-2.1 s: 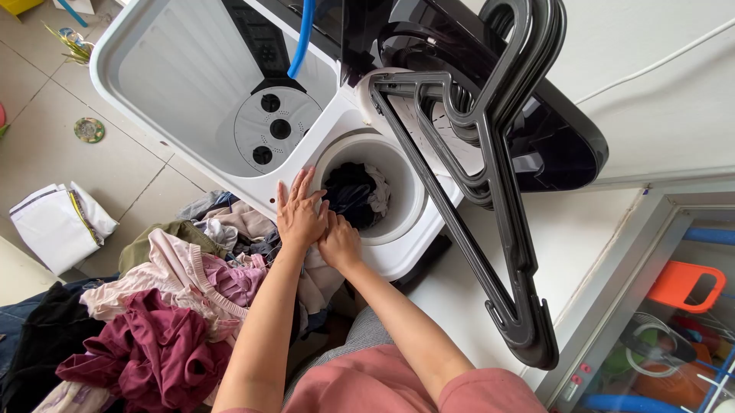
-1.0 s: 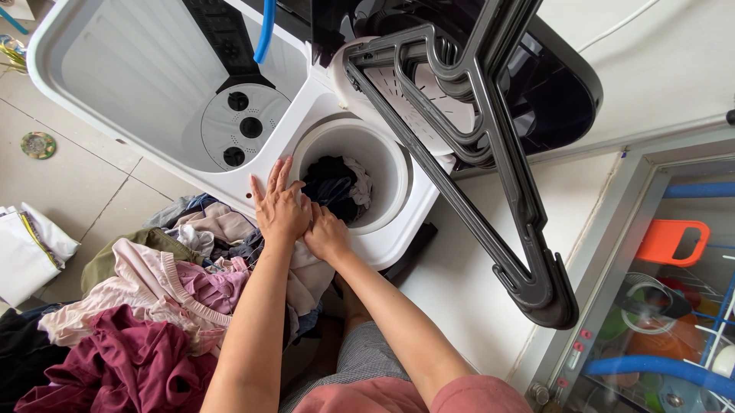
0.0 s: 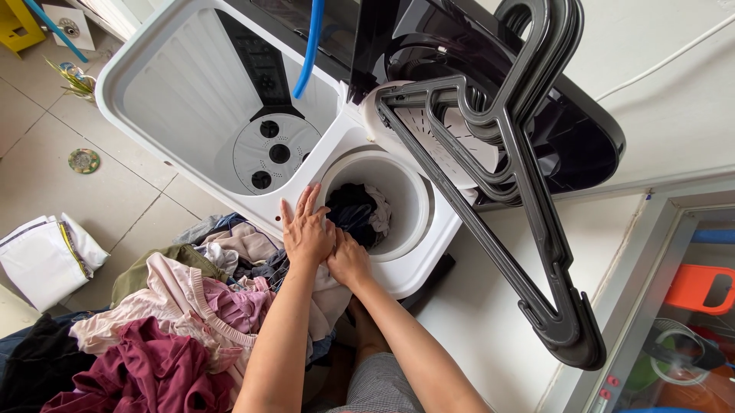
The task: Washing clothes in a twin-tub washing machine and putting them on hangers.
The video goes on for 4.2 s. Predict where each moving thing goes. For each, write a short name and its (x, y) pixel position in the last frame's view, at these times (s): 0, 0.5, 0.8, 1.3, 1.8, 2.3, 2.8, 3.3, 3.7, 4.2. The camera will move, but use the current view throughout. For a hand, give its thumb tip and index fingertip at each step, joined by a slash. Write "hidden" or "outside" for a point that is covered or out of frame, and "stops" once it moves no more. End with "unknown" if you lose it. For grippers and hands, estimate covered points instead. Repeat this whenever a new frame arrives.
navy blue underwear with grey trim: (350, 216) (350, 216) (350, 216) (350, 216) (350, 216) (350, 216) (350, 216) (350, 216) (365, 212) (358, 212)
left hand: (329, 224)/(329, 213) (329, 222)/(330, 210) (329, 221)/(330, 209) (330, 221)/(331, 208) (330, 219)/(331, 208) (328, 217)/(329, 207) (337, 223)/(336, 225) (342, 215)/(346, 208) (347, 209)/(349, 206) (355, 213)/(355, 184)
right hand: (326, 242)/(332, 229) (326, 241)/(333, 231) (326, 242)/(333, 232) (327, 240)/(334, 228) (328, 239)/(334, 230) (328, 237)/(332, 229) (349, 226)/(345, 224) (349, 213)/(377, 199) (349, 228)/(362, 223) (362, 206)/(368, 210)

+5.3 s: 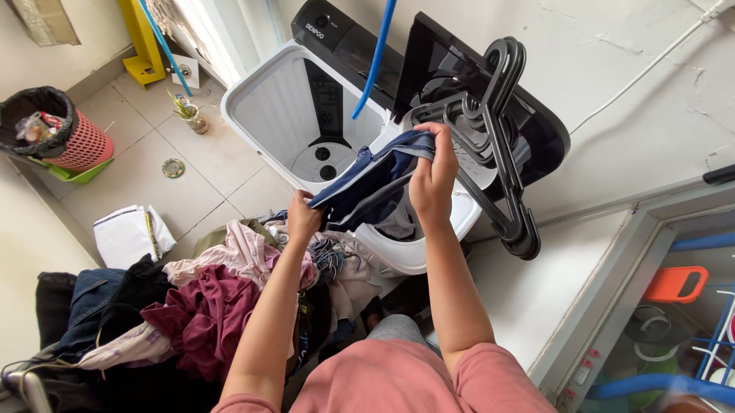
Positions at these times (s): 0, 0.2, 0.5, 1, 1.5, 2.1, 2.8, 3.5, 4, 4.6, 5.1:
navy blue underwear with grey trim: (370, 186) (360, 198) (363, 208) (392, 196) (390, 204) (460, 233) (445, 235) (368, 216) (286, 226) (192, 283) (184, 273)
black plastic hanger: hidden hidden hidden hidden hidden (518, 144) (515, 135) (439, 166) (328, 189) (286, 204) (256, 199)
left hand: (324, 202)/(310, 197) (313, 203)/(310, 200) (312, 193)/(306, 189) (338, 178)/(314, 170) (330, 179)/(337, 169) (411, 191)/(414, 185) (404, 193)/(400, 189) (316, 166)/(306, 177) (248, 180)/(239, 187) (264, 214)/(246, 207) (215, 191)/(219, 207)
right hand: (428, 146)/(418, 131) (422, 152)/(410, 135) (397, 155)/(387, 150) (413, 136)/(410, 136) (391, 142)/(388, 141) (510, 138)/(517, 125) (516, 131)/(534, 122) (463, 164)/(467, 157) (345, 183)/(351, 182) (302, 189)/(306, 185) (294, 234)/(289, 233)

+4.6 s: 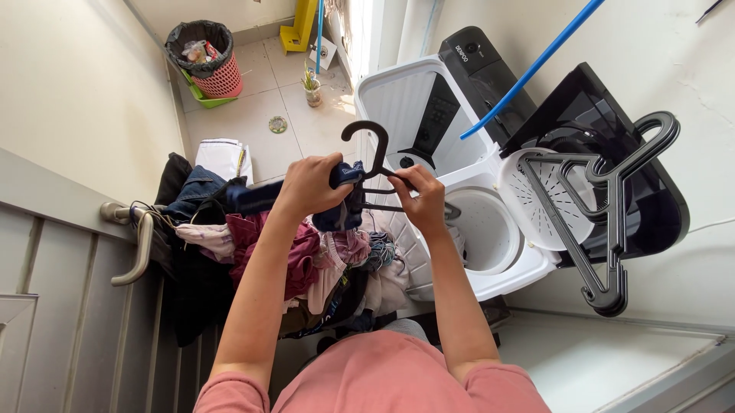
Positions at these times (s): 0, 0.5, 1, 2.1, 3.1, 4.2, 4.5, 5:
navy blue underwear with grey trim: (327, 201) (317, 198) (301, 203) (335, 189) (370, 196) (353, 159) (342, 105) (338, 158)
black plastic hanger: (370, 184) (352, 168) (338, 177) (333, 177) (368, 187) (378, 143) (359, 103) (357, 143)
left hand: (350, 183)/(337, 171) (325, 146)/(318, 161) (305, 151)/(298, 166) (302, 162)/(297, 176) (330, 186)/(310, 159) (309, 176)/(295, 163) (307, 181)/(298, 171) (298, 176)/(290, 168)
right hand: (389, 177)/(394, 176) (358, 213)/(355, 211) (346, 197)/(348, 189) (379, 184)/(385, 148) (402, 167)/(417, 183) (377, 126)/(378, 122) (362, 94)/(366, 100) (358, 138)/(362, 136)

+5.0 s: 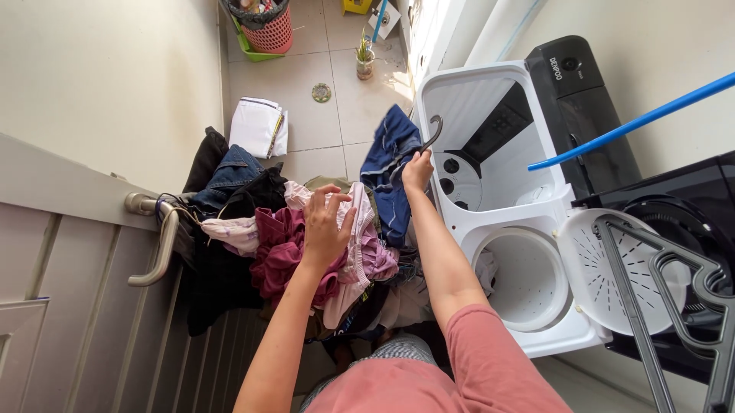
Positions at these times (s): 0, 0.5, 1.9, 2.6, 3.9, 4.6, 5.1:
navy blue underwear with grey trim: (390, 170) (396, 174) (400, 202) stops
maroon garment: (285, 252) (285, 252) (304, 247) (296, 266) (263, 260) stops
small white garment: (487, 270) (487, 270) (487, 270) (487, 270) (487, 270) (471, 279) (465, 281)
left hand: (353, 211)/(347, 200) (387, 203)/(381, 182) (331, 255)/(329, 240) (280, 236)/(281, 239) (502, 275)/(511, 264) (497, 271)/(502, 271) (504, 274)/(511, 270)
right hand: (417, 151)/(421, 149) (415, 155)/(416, 160) (349, 240)/(348, 235) (326, 256)/(319, 238) (494, 262)/(491, 260) (468, 264)/(474, 252) (467, 282)/(468, 276)

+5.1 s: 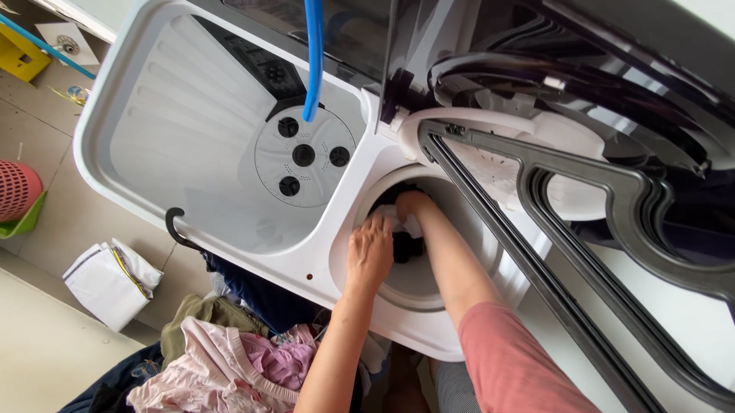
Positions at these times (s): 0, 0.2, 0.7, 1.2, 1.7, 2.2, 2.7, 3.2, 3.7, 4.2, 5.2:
small white garment: (399, 220) (404, 226) (396, 226) (400, 232) (404, 225) (410, 241) outside outside outside outside outside
bundle of grey and dark clothes: (404, 241) (404, 241) (404, 241) (404, 241) (421, 188) (433, 277) outside outside outside outside outside
left hand: (384, 239)/(384, 230) (401, 245)/(387, 197) (384, 233)/(392, 207) (388, 234)/(395, 212) (392, 230)/(395, 217) (393, 246)/(401, 227) outside/(298, 412) outside outside outside outside
right hand: (399, 220)/(397, 210) (395, 219)/(395, 211) (396, 207)/(387, 209) (379, 223)/(370, 209) (391, 223)/(386, 208) (410, 230)/(409, 211) (413, 308)/(400, 246) outside outside outside outside

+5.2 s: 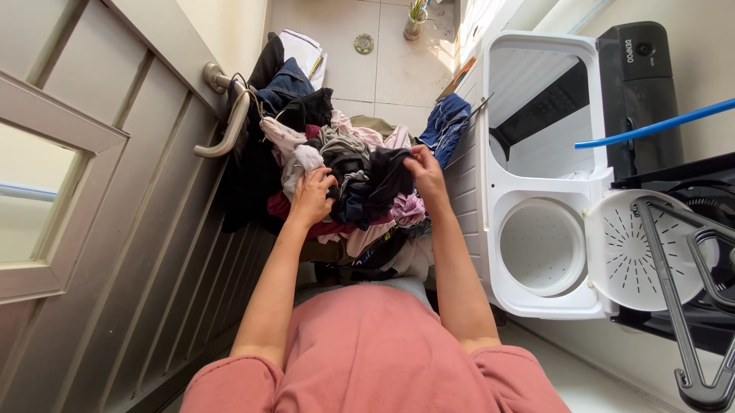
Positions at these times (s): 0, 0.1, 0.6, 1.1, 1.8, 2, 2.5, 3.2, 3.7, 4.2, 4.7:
black plastic hanger: hidden hidden hidden hidden hidden hidden hidden outside outside (569, 203) (463, 181)
black underwear: (390, 174) (402, 173) (408, 167) (388, 172) (385, 174) (401, 180) (469, 223) (507, 272) (484, 228) (427, 173) (398, 152)
left hand: (332, 201)/(334, 186) (334, 194)/(334, 183) (365, 196)/(355, 167) (348, 152)/(341, 154) (350, 154)/(353, 138) (375, 159)/(380, 146) (470, 198)/(478, 186) (529, 246)/(519, 240) (489, 201)/(495, 197) (410, 166)/(421, 135) (408, 130)/(405, 124)
right hand: (404, 160)/(404, 156) (419, 155)/(418, 151) (422, 151)/(424, 146) (423, 148)/(431, 143) (424, 161)/(413, 140) (437, 177)/(435, 154) (636, 222)/(663, 221) outside outside (580, 220)/(583, 181) (462, 197)/(445, 169)

